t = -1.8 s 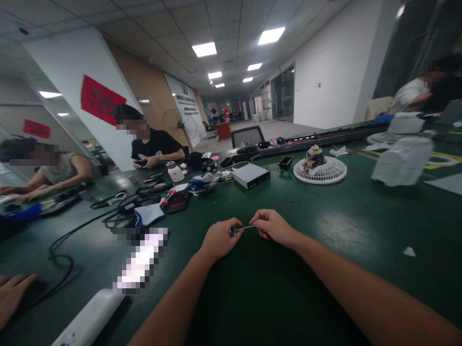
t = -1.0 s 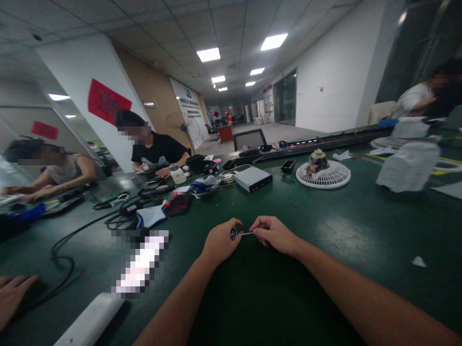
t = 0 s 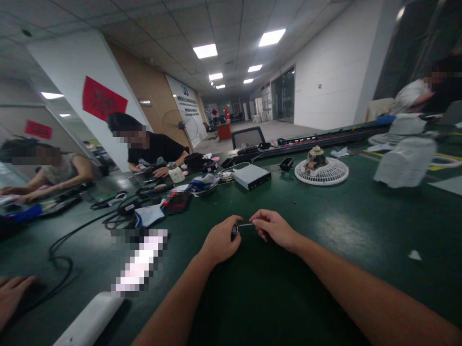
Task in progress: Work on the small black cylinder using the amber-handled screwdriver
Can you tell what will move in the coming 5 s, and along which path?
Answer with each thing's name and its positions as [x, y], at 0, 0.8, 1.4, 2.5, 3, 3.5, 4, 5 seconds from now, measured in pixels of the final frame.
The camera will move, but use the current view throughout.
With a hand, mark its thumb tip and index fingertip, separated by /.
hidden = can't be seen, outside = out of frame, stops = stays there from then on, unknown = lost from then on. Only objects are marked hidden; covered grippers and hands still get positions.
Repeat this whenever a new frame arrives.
small black cylinder: [234, 231] [232, 226] [235, 224] [241, 225] [240, 224] [242, 225] [244, 221] [238, 217]
amber-handled screwdriver: [253, 224] [259, 210] [256, 217] [258, 216] [262, 206] [261, 206] [259, 211] [259, 215]
left hand: [237, 234]/[243, 222] [234, 229]/[238, 221] [236, 227]/[235, 212] [234, 225]/[237, 215] [235, 225]/[240, 218] [237, 226]/[244, 222] [239, 224]/[241, 225] [231, 222]/[235, 223]
right hand: [251, 222]/[251, 223] [261, 214]/[257, 213] [257, 233]/[248, 222] [256, 229]/[253, 225] [254, 221]/[255, 215] [251, 226]/[254, 215] [254, 219]/[249, 215] [264, 204]/[257, 213]

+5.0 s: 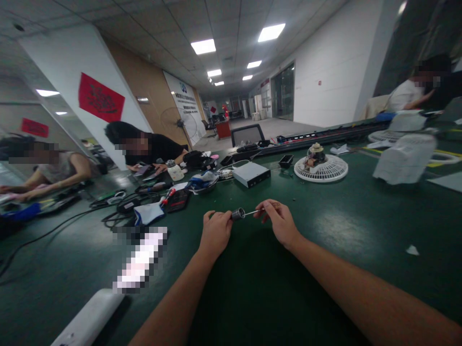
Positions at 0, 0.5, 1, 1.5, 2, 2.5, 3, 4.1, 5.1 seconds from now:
small black cylinder: [238, 214] [238, 214] [239, 216] [239, 215] [240, 215] [239, 215] [227, 208] [240, 222] [243, 222]
amber-handled screwdriver: [258, 211] [259, 211] [259, 210] [259, 210] [259, 210] [259, 210] [279, 199] [263, 200] [262, 207]
small metal insert: hidden hidden hidden hidden hidden hidden [266, 220] [247, 222] hidden
left hand: [231, 219]/[234, 220] [232, 219]/[234, 221] [232, 220]/[235, 222] [233, 219]/[236, 221] [233, 220]/[236, 221] [234, 219]/[235, 222] [229, 213]/[232, 215] [232, 223]/[239, 219] [237, 224]/[245, 222]
right hand: [263, 201]/[256, 209] [264, 200]/[257, 208] [264, 200]/[258, 209] [263, 199]/[258, 208] [264, 201]/[257, 208] [262, 201]/[257, 209] [268, 207]/[265, 204] [251, 223]/[257, 218] [254, 216]/[252, 214]

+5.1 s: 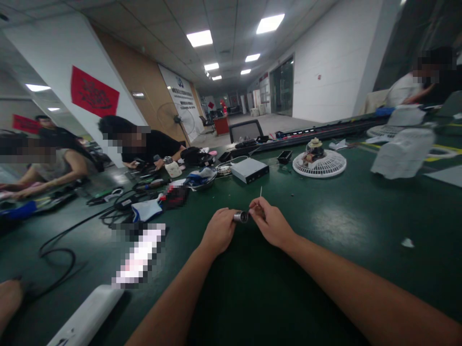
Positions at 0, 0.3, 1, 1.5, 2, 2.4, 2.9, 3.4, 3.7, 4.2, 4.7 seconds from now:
small black cylinder: [240, 217] [231, 210] [233, 212] stops
amber-handled screwdriver: [260, 202] [257, 204] [255, 212] [255, 208] [254, 211] [255, 208] [255, 208] [255, 207] [255, 206] [255, 208] [258, 209]
left hand: [235, 219]/[243, 218] [228, 214]/[230, 218] [228, 215]/[232, 218] [229, 215]/[233, 218] [230, 218]/[235, 220] [230, 217]/[236, 218] [230, 218]/[237, 216] [231, 218]/[235, 219] [232, 218]/[235, 220] [231, 218]/[235, 220] [228, 218]/[235, 213]
right hand: [251, 211]/[250, 209] [258, 202]/[252, 203] [253, 209]/[247, 214] [255, 204]/[249, 209] [254, 206]/[247, 212] [255, 203]/[250, 209] [255, 204]/[249, 210] [256, 201]/[250, 208] stops

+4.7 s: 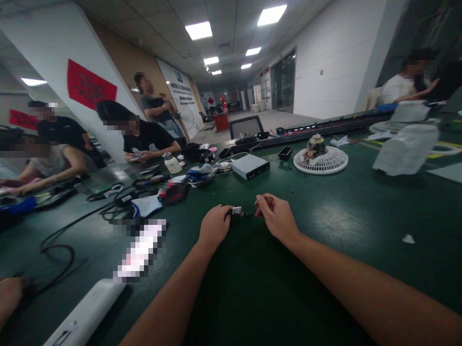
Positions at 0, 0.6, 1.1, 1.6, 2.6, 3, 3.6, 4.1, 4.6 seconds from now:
small black cylinder: [235, 210] [226, 209] [234, 213] [237, 217] [240, 222] [239, 221] [226, 209] [232, 212] [232, 213]
amber-handled screwdriver: [258, 205] [249, 211] [255, 206] [259, 205] [257, 201] [257, 203] [251, 208] [253, 212] [252, 214]
left hand: [228, 214]/[235, 209] [222, 213]/[224, 205] [231, 217]/[235, 211] [242, 223]/[240, 213] [244, 226]/[242, 220] [243, 225]/[245, 217] [232, 212]/[228, 204] [236, 215]/[234, 207] [236, 217]/[234, 208]
right hand: [257, 196]/[255, 207] [254, 223]/[245, 223] [255, 221]/[249, 215] [251, 227]/[254, 217] [250, 220]/[250, 213] [248, 221]/[249, 213] [251, 206]/[244, 209] [249, 212]/[243, 213] [249, 210]/[246, 217]

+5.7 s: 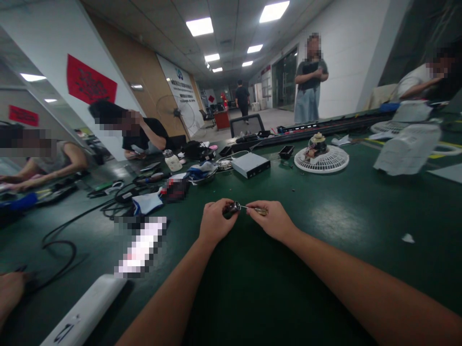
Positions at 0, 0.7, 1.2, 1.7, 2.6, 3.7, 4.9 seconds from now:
small black cylinder: [232, 210] [233, 210] [231, 209] [233, 211] [234, 212] [227, 205] [240, 217]
amber-handled screwdriver: [255, 209] [255, 211] [254, 210] [256, 209] [256, 212] [252, 210] [259, 197]
left hand: [236, 212]/[235, 205] [236, 214]/[236, 206] [236, 212]/[234, 204] [237, 214]/[237, 206] [236, 215]/[238, 208] [231, 209]/[230, 202] [244, 221]/[245, 213]
right hand: [248, 210]/[244, 209] [249, 212]/[243, 210] [250, 213]/[245, 211] [251, 209]/[245, 209] [251, 213]/[244, 213] [251, 226]/[244, 217] [250, 217]/[254, 210]

